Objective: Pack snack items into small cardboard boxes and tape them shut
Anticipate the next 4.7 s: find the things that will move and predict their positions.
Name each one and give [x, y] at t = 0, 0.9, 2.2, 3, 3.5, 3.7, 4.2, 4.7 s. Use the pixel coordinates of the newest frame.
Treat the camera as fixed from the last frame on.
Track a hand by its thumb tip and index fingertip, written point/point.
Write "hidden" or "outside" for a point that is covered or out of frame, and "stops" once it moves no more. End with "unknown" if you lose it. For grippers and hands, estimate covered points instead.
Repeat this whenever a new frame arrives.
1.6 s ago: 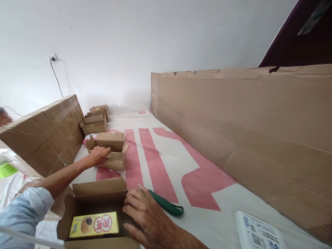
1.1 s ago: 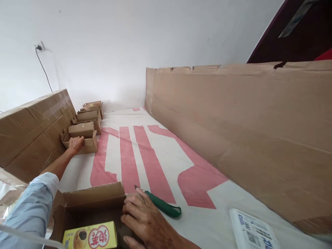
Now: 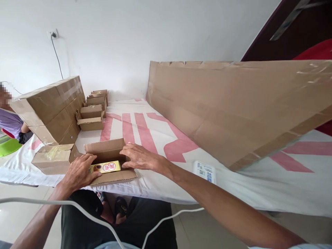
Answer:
yellow snack box: [105, 167] [102, 163] [91, 140] [87, 135] [91, 130] [92, 133] [91, 137] [82, 124]
left hand: [99, 170]/[98, 158] [101, 170]/[94, 151] [88, 149]/[86, 143] [81, 142]/[77, 138] [90, 141]/[86, 139] [92, 142]/[87, 142] [84, 140]/[82, 129] [71, 129]/[72, 122]
right hand: [121, 166]/[122, 161] [116, 167]/[113, 164] [101, 152]/[100, 138] [100, 136]/[98, 124] [98, 130]/[98, 126] [99, 131]/[98, 129] [98, 142]/[101, 133] [105, 160]/[101, 146]

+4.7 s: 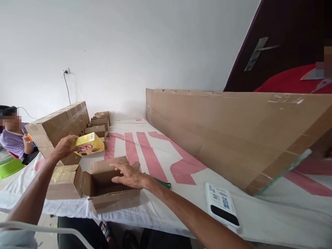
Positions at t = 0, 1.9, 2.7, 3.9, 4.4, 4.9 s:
small open cardboard box: [112, 185] [114, 181] [116, 198] [110, 193] [112, 193] [107, 201]
yellow snack box: [89, 144] hidden [96, 149] stops
right hand: [112, 182]/[108, 167] [129, 207]/[122, 204] [137, 238]/[124, 213] [131, 214]/[126, 203] [128, 224]/[122, 200] [123, 227]/[124, 221]

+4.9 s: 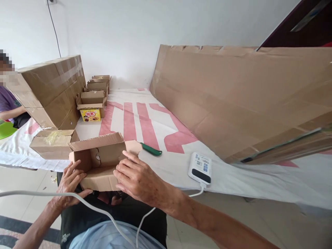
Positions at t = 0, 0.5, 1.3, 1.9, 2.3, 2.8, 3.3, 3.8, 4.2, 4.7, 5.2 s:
small open cardboard box: [101, 163] [98, 161] [116, 141] [134, 101] [102, 117] [87, 116] [84, 118] stops
small cardboard box with clear tape: [54, 144] [54, 144] [54, 144] [54, 144] [54, 144] [54, 144] [59, 146] [80, 146] [94, 154] [100, 154] [102, 154]
green utility knife: [150, 149] [150, 149] [150, 149] [150, 149] [150, 149] [150, 149] [145, 147] [141, 144] [139, 140] [118, 139] [117, 139]
left hand: [91, 188]/[88, 176] [90, 188]/[87, 175] [97, 161]/[91, 147] [100, 164]/[100, 157] [98, 171]/[100, 166] [97, 180]/[99, 173] [54, 153]/[58, 135] [86, 150]/[82, 138] [71, 146]/[70, 142] [74, 150]/[78, 149] [80, 152]/[82, 148]
right hand: [115, 181]/[116, 178] [113, 186]/[109, 176] [135, 142]/[129, 138] [139, 116]/[136, 110] [113, 121]/[107, 122] [91, 121]/[88, 120] [99, 120]/[94, 113] [144, 148]/[145, 146] [140, 144]/[142, 145] [119, 141]/[119, 141] [120, 141]/[121, 142]

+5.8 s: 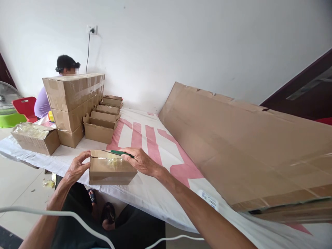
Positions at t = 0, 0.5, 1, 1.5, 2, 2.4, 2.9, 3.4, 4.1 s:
green utility knife: [120, 153] [110, 154] [106, 152] [105, 151] [134, 151] [155, 152] [144, 164] [162, 176] [162, 176]
left hand: [95, 161]/[95, 157] [95, 163]/[96, 157] [95, 163]/[96, 157] [95, 162]/[96, 157] [94, 159]/[94, 155] [94, 161]/[96, 149] [95, 177]/[96, 143] [98, 169]/[97, 146] [85, 155]/[87, 147]
right hand: [122, 155]/[116, 154] [116, 154]/[114, 159] [111, 153]/[112, 157] [109, 151]/[111, 155] [132, 152]/[135, 156] [151, 153]/[148, 154] [140, 162]/[139, 158] [127, 157]/[124, 148] [138, 159]/[132, 156]

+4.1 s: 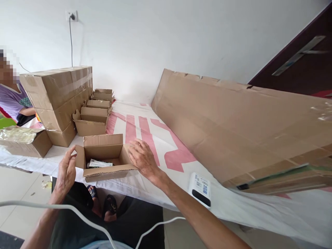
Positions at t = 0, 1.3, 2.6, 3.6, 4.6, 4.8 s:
small cardboard box with clear tape: [104, 158] [108, 166] [95, 155] [97, 157] stops
small green and white carton: [100, 164] [98, 167] [120, 132] [103, 135] [103, 127] [103, 126]
left hand: [76, 156]/[77, 147] [95, 185]/[87, 154] [81, 155]/[79, 155] [106, 145]/[103, 129] [107, 137]/[106, 125] [107, 136]/[106, 125]
right hand: [130, 152]/[125, 150] [104, 171]/[109, 169] [121, 138]/[118, 137] [105, 141]/[99, 133] unknown

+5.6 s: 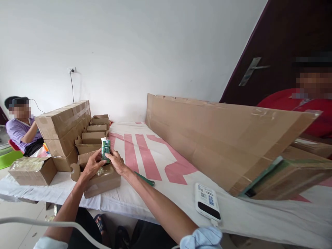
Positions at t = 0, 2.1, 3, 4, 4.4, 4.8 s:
small cardboard box with clear tape: [101, 176] [101, 176] [101, 176] [114, 186] [100, 168] [94, 150]
green utility knife: [145, 179] hidden [141, 178] [139, 174] [136, 173] [136, 173]
small green and white carton: [106, 150] hidden [100, 154] [102, 147] [102, 147] hidden
right hand: [105, 154]/[103, 150] [129, 171]/[127, 173] [143, 180]/[140, 174] [140, 177]/[139, 174] stops

